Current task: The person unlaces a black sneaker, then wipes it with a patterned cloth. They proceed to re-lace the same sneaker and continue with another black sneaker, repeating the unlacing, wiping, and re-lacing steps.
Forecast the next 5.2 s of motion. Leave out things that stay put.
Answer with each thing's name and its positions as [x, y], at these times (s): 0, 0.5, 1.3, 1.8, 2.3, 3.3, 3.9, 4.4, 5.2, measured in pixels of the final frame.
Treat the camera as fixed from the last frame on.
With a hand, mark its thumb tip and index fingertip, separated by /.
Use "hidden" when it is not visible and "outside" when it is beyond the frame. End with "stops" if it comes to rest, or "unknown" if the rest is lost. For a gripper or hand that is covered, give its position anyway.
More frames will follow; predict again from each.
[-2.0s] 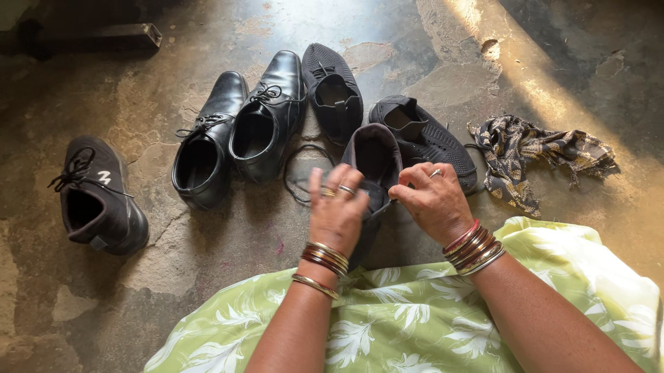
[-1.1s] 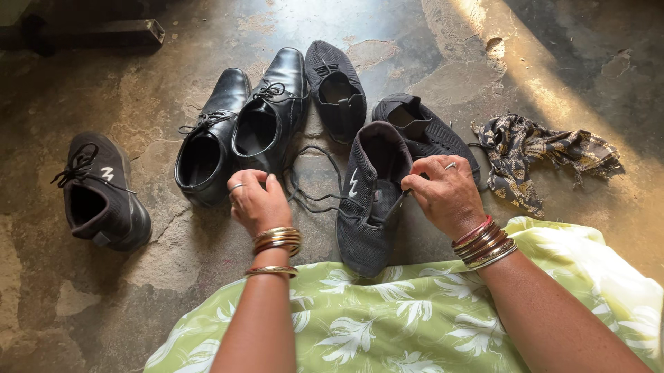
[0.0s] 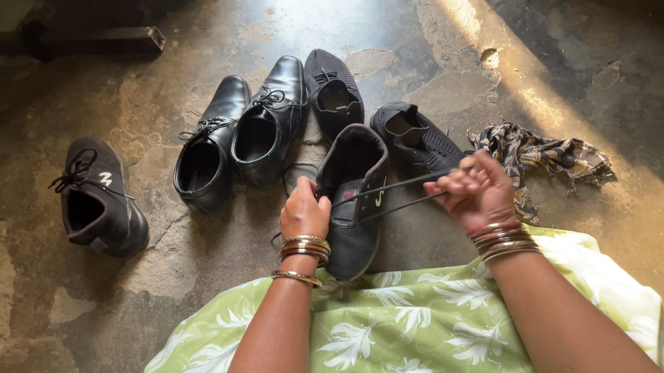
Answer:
black sneaker with white logo: [354, 202] [365, 205] [367, 206] [365, 206] [381, 202] [377, 195] [378, 194] [373, 195] [377, 181]
black shoelace: [403, 195] [406, 215] [454, 179] [293, 207] [313, 197] [257, 217] [256, 218] [224, 205] [261, 211]
patterned cloth: [534, 157] [534, 157] [534, 157] [534, 157] [534, 157] [534, 157] [534, 157] [534, 157] [521, 150]
left hand: [323, 196]/[310, 187] [349, 201]/[335, 196] [346, 199]/[335, 199] [330, 214]/[329, 215] [289, 199]/[287, 197] [327, 194]/[320, 198] [344, 203]/[338, 203] [263, 187]/[249, 189] [381, 210]/[368, 181]
right hand: [478, 151]/[476, 174] [418, 184]/[425, 161] [503, 151]/[496, 154] [396, 204]/[384, 198] [422, 192]/[410, 192] [419, 190]/[412, 193] [420, 188]/[412, 192] [416, 189]/[401, 174] [491, 155]/[498, 142]

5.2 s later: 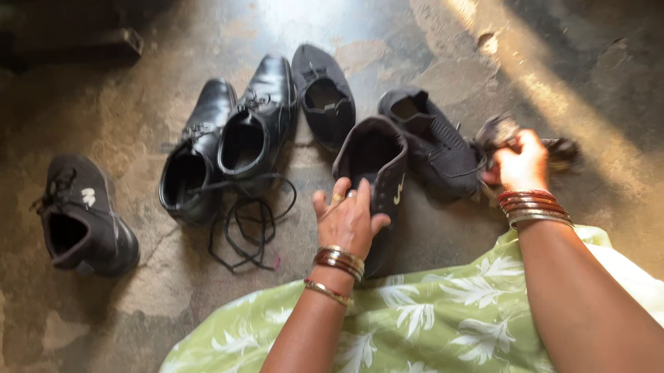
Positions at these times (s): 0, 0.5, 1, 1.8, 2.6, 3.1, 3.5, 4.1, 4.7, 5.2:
black sneaker with white logo: [373, 186] [352, 176] [366, 206] [341, 184] [368, 237] [357, 179] [364, 218] [354, 226] [254, 167] [322, 201]
patterned cloth: [524, 145] [428, 120] [366, 121] [441, 169] [434, 193] [420, 126] [332, 112] [300, 114] [261, 154] [260, 160]
left hand: [379, 216]/[364, 187] [343, 179]/[333, 176] [344, 184]/[354, 173] [326, 164]/[323, 159] [358, 244]/[339, 216] [351, 179]/[353, 164] [367, 196]/[366, 165] [337, 182]/[332, 164] [280, 159]/[309, 140] [294, 157]/[318, 138]
right hand: [492, 150]/[499, 136] [415, 173]/[403, 155] [379, 127]/[368, 105] [445, 139]/[434, 133] [435, 161]/[424, 159] [422, 145]/[434, 115] [374, 129]/[356, 109] [338, 143]/[315, 126] [354, 152]/[330, 119] [302, 129]/[309, 134]

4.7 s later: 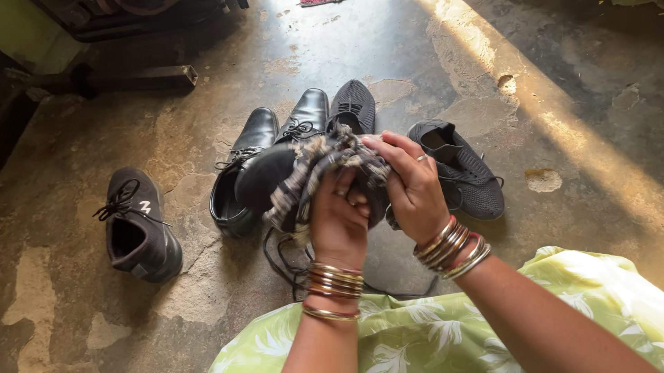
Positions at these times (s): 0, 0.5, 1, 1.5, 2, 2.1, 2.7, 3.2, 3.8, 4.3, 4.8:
black sneaker with white logo: [301, 184] [361, 217] [350, 210] [329, 213] [293, 182] [290, 181] [282, 178] [302, 183] [306, 186] [343, 198] [350, 195]
patterned cloth: [324, 171] [320, 176] [320, 173] [319, 167] [356, 190] [367, 201] [295, 164] [380, 181] [363, 183] [393, 182] [372, 176]
left hand: [324, 178]/[350, 161] [337, 176]/[358, 160] [323, 178]/[341, 165] [282, 183]/[303, 163] [259, 168]/[275, 155] [247, 166]/[264, 151] [263, 183]/[276, 169] [253, 182]/[263, 169] [259, 177]/[270, 165] [348, 266]/[348, 237] [375, 255]/[361, 247]
right hand: [393, 173]/[374, 144] [347, 152]/[350, 156] [337, 152]/[348, 161] [349, 212]/[329, 184] [372, 240]/[348, 212] [381, 217]/[369, 193] [308, 192]/[290, 175] [400, 191]/[380, 173] [382, 206]/[363, 195] [420, 199]/[407, 176] [389, 165]/[381, 154]

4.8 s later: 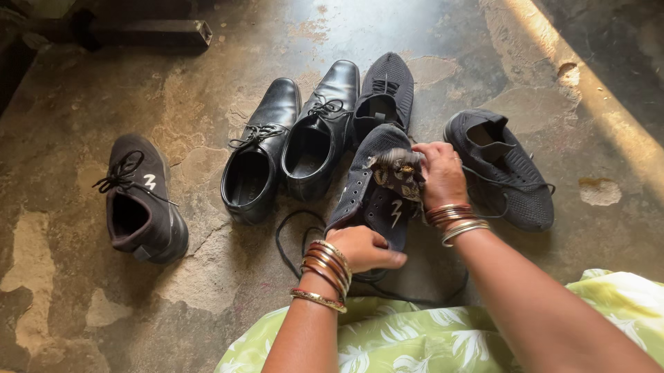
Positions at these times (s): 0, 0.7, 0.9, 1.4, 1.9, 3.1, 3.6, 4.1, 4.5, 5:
black sneaker with white logo: [373, 192] [380, 218] [388, 219] [382, 222] [384, 235] [370, 202] [374, 167] [378, 152] [375, 161] [375, 161]
black shoelace: [296, 247] [296, 247] [296, 247] [296, 247] [296, 247] [296, 247] [296, 247] [296, 247] [296, 247] [317, 252]
patterned cloth: [398, 173] [398, 177] [387, 180] [402, 172] [406, 184] [441, 166] [437, 118] [454, 179] [537, 194] [472, 229]
left hand: [396, 261]/[379, 248] [406, 258]/[410, 263] [375, 238]/[373, 240] [379, 202]/[381, 204] [419, 229]/[417, 231] [350, 186]/[372, 182] [335, 180]/[359, 174] [340, 170]/[367, 164] [454, 271]/[440, 256] [445, 227]/[439, 222]
right hand: [419, 164]/[411, 150] [421, 195]/[415, 178] [410, 198]/[399, 184] [419, 188]/[408, 171] [430, 189]/[410, 176] [450, 168]/[456, 164] [435, 150]/[458, 120] [467, 184]/[466, 175] [571, 174]/[550, 169] [484, 201]/[462, 203]

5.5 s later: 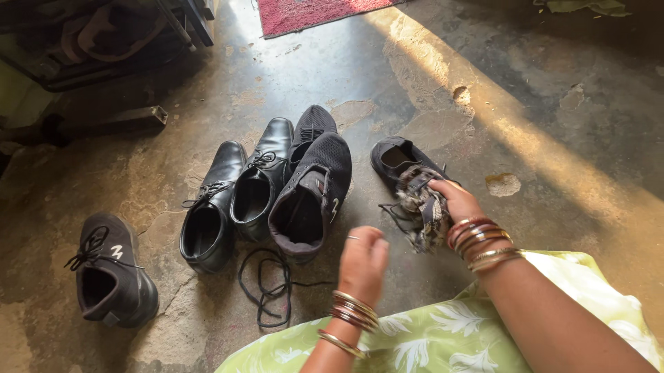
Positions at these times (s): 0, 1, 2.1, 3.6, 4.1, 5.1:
black sneaker with white logo: [311, 195] [311, 195] [311, 195] [311, 195] [311, 195] [344, 216]
black shoelace: [272, 285] [273, 282] [350, 284] [303, 235] [258, 270] [264, 227]
patterned cloth: [423, 207] [398, 217] [360, 243] [387, 236] [394, 276] [452, 200]
left hand: [383, 244]/[380, 239] [395, 261]/[392, 252] [288, 241]/[288, 235] [220, 239]/[233, 237] [217, 228]/[223, 227] [277, 233]/[282, 240]
right hand: [435, 181]/[426, 181] [397, 185]/[390, 189] [367, 234]/[365, 227] [397, 226]/[396, 215] [382, 228]/[380, 223] [366, 278]/[365, 255]

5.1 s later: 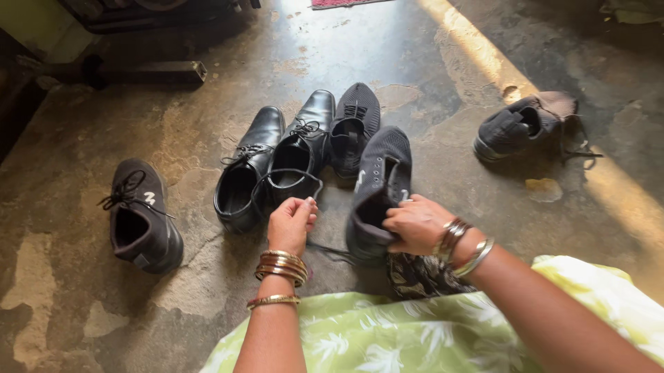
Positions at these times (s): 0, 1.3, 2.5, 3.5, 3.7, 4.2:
black sneaker with white logo: [380, 192] [408, 221] [408, 221] [393, 229] [384, 247] [386, 241]
black shoelace: [296, 192] [387, 184] [460, 184] [458, 228] [459, 227] [493, 213]
left hand: [311, 198]/[314, 206] [319, 208]/[319, 217] [346, 220]/[339, 222] [385, 258]/[373, 261] [343, 282]/[341, 279] [374, 248]/[375, 247]
right hand: [395, 254]/[396, 233] [495, 146]/[482, 165] [594, 152]/[575, 159] [471, 226]/[475, 214] [468, 228]/[472, 206] [441, 239]/[431, 225]

